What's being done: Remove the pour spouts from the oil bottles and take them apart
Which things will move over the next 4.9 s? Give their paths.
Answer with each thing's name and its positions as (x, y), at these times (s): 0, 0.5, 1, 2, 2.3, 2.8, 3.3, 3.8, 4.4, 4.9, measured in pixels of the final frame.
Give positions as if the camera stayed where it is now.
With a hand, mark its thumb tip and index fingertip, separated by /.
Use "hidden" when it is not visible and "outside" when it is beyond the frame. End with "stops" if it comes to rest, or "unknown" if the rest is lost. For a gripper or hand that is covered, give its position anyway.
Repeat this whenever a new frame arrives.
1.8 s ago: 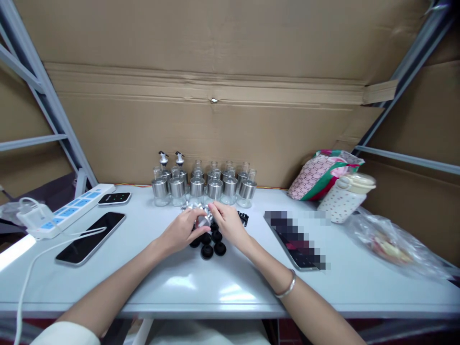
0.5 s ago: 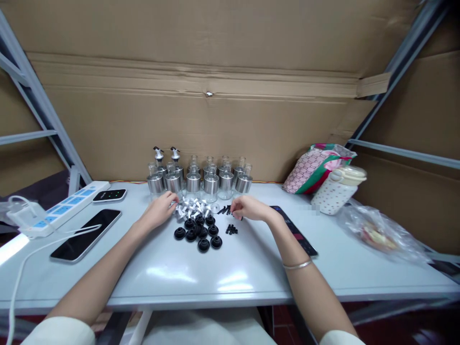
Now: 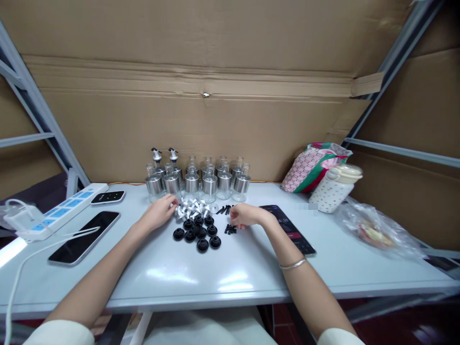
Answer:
glass oil bottle with steel sleeve: (175, 175) (175, 175) (175, 175) (210, 188) (209, 205) (208, 214) (219, 220) (204, 214) (202, 195) (166, 181)
silver pour spout: (172, 154) (172, 154) (172, 154) (204, 152) (200, 172) (190, 167) (188, 168) (179, 165) (183, 164) (156, 155)
left hand: (176, 205)/(177, 208) (175, 203)/(176, 206) (171, 157)/(163, 146) (203, 145)/(202, 149) (226, 177)/(214, 168) (213, 169)/(200, 172) (207, 168)/(196, 180) (204, 159)/(194, 166) (202, 173)/(192, 165) (166, 160)/(161, 157)
right hand: (234, 225)/(236, 224) (233, 223)/(234, 224) (227, 204)/(225, 205) (203, 208)/(222, 177) (197, 221)/(207, 197) (204, 229)/(198, 218) (237, 224)/(205, 229) (198, 231)/(195, 215) (200, 207)/(209, 188) (236, 178)/(240, 176)

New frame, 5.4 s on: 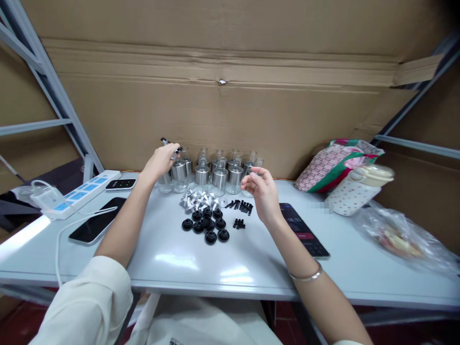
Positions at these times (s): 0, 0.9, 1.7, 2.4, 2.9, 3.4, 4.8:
silver pour spout: (171, 149) (153, 145) (219, 210) (216, 206) (213, 204) (215, 207) (217, 208)
left hand: (175, 159)/(179, 158) (166, 154)/(161, 152) (226, 230)/(224, 219) (234, 220)/(227, 204) (231, 212)/(218, 214) (227, 217)/(216, 223) (219, 196)/(220, 215)
right hand: (251, 172)/(254, 171) (246, 176)/(248, 174) (225, 215)/(219, 199) (217, 212)/(220, 195) (219, 212)/(215, 195) (219, 206)/(212, 201) (224, 195)/(223, 201)

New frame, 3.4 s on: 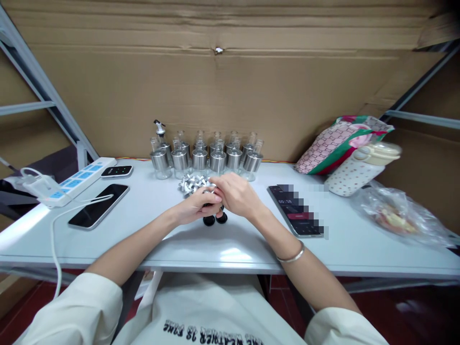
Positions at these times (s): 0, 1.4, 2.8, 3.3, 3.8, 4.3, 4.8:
silver pour spout: (211, 190) (213, 192) (213, 203) (213, 202) (214, 201) (214, 198) (217, 192)
left hand: (223, 200)/(212, 206) (214, 178)/(216, 198) (223, 204)/(213, 204) (222, 204)/(212, 205) (226, 208)/(214, 203) (225, 205)/(219, 191) (222, 198)/(225, 179)
right hand: (214, 189)/(208, 185) (220, 178)/(220, 185) (244, 193)/(238, 193) (245, 203)/(247, 205) (240, 197)/(245, 204) (224, 185)/(232, 195) (220, 181)/(224, 181)

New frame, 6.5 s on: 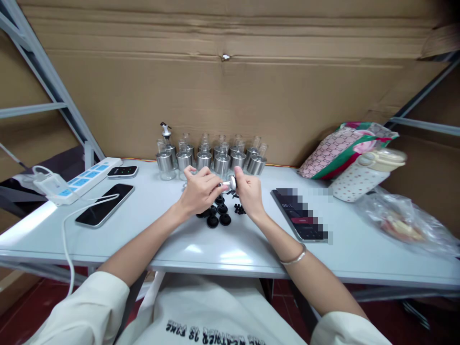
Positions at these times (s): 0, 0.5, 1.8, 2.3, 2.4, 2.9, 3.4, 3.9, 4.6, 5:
silver pour spout: (229, 184) (218, 181) (203, 180) (204, 182) (204, 182) hidden hidden hidden hidden hidden
round black spout stopper: (236, 184) (227, 179) (233, 170) (232, 172) (232, 171) (228, 173) (218, 193) (223, 201) stops
left hand: (226, 184)/(219, 189) (217, 170)/(203, 185) (201, 178)/(201, 178) (196, 183)/(201, 184) stops
right hand: (236, 167)/(242, 191) (224, 181)/(225, 182) (236, 174)/(229, 164) (234, 176)/(227, 167) (234, 177)/(227, 167) (234, 176)/(225, 172) (223, 194)/(214, 192) (228, 204)/(220, 202) stops

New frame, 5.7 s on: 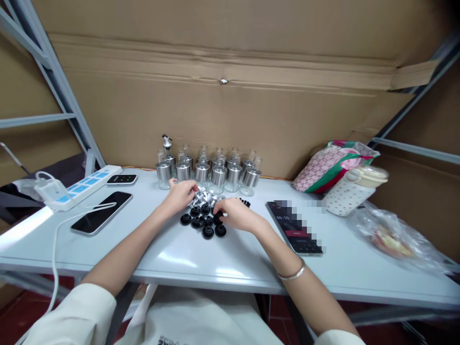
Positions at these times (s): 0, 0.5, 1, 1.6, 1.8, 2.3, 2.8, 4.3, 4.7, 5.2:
glass oil bottle with steel sleeve: (170, 163) (170, 163) (171, 163) (159, 121) (217, 164) (240, 176) (241, 181) (236, 218) (232, 212) (197, 189)
silver pour spout: (167, 142) (167, 142) (169, 142) (139, 73) (196, 124) (219, 154) (218, 157) (227, 149) (226, 158) (182, 125)
black spout lever: hidden hidden hidden (133, 60) (194, 111) (212, 149) (212, 150) (226, 137) (221, 152) (171, 115)
left hand: (191, 191)/(197, 193) (174, 159)/(169, 148) (167, 137)/(167, 137) (127, 54)/(132, 65) (167, 96)/(183, 112) (252, 149)/(232, 154) (253, 152)/(235, 157) (260, 146)/(245, 165) (259, 152)/(230, 153) (211, 117)/(196, 129)
right hand: (224, 218)/(214, 217) (221, 205)/(215, 202) (224, 199)/(218, 201) (226, 187)/(232, 166) (214, 192)/(233, 165) (236, 186)/(248, 169) (234, 188)/(248, 172) (260, 251)/(222, 228) (252, 250)/(219, 222) (238, 211)/(213, 196)

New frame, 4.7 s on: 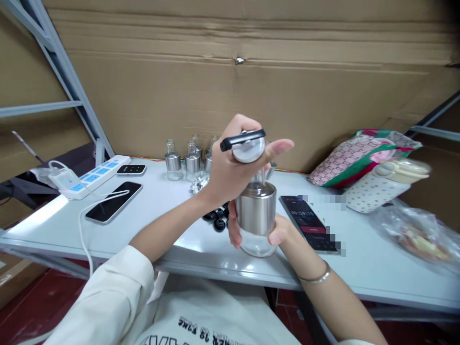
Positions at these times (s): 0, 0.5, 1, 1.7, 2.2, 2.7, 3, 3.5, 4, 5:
glass oil bottle with steel sleeve: (257, 209) (236, 184) (159, 157) (177, 158) (182, 153) stops
silver pour spout: (247, 147) (200, 107) (137, 115) (174, 140) (159, 143) (172, 112) (227, 206) (223, 210) (223, 214) (211, 202)
black spout lever: (243, 139) (187, 93) (133, 108) (174, 138) (157, 142) (165, 101) (181, 127) (207, 168) (232, 206) (254, 195)
left hand: (293, 139)/(254, 141) (238, 94)/(215, 112) (157, 108)/(142, 115) (179, 137)/(174, 138) (168, 135)/(169, 144) (193, 111)/(194, 123) (244, 221)/(223, 228) (233, 227)/(231, 234) (237, 230)/(222, 228) (226, 208)/(215, 205)
right hand: (274, 250)/(236, 218) (259, 206)/(228, 189) (264, 179)/(255, 170) (264, 182)/(256, 171) (262, 179)/(253, 171) (257, 176)/(250, 174) (237, 196)/(231, 185) (227, 205)/(214, 200) (224, 219)/(221, 202) (259, 192)/(258, 197)

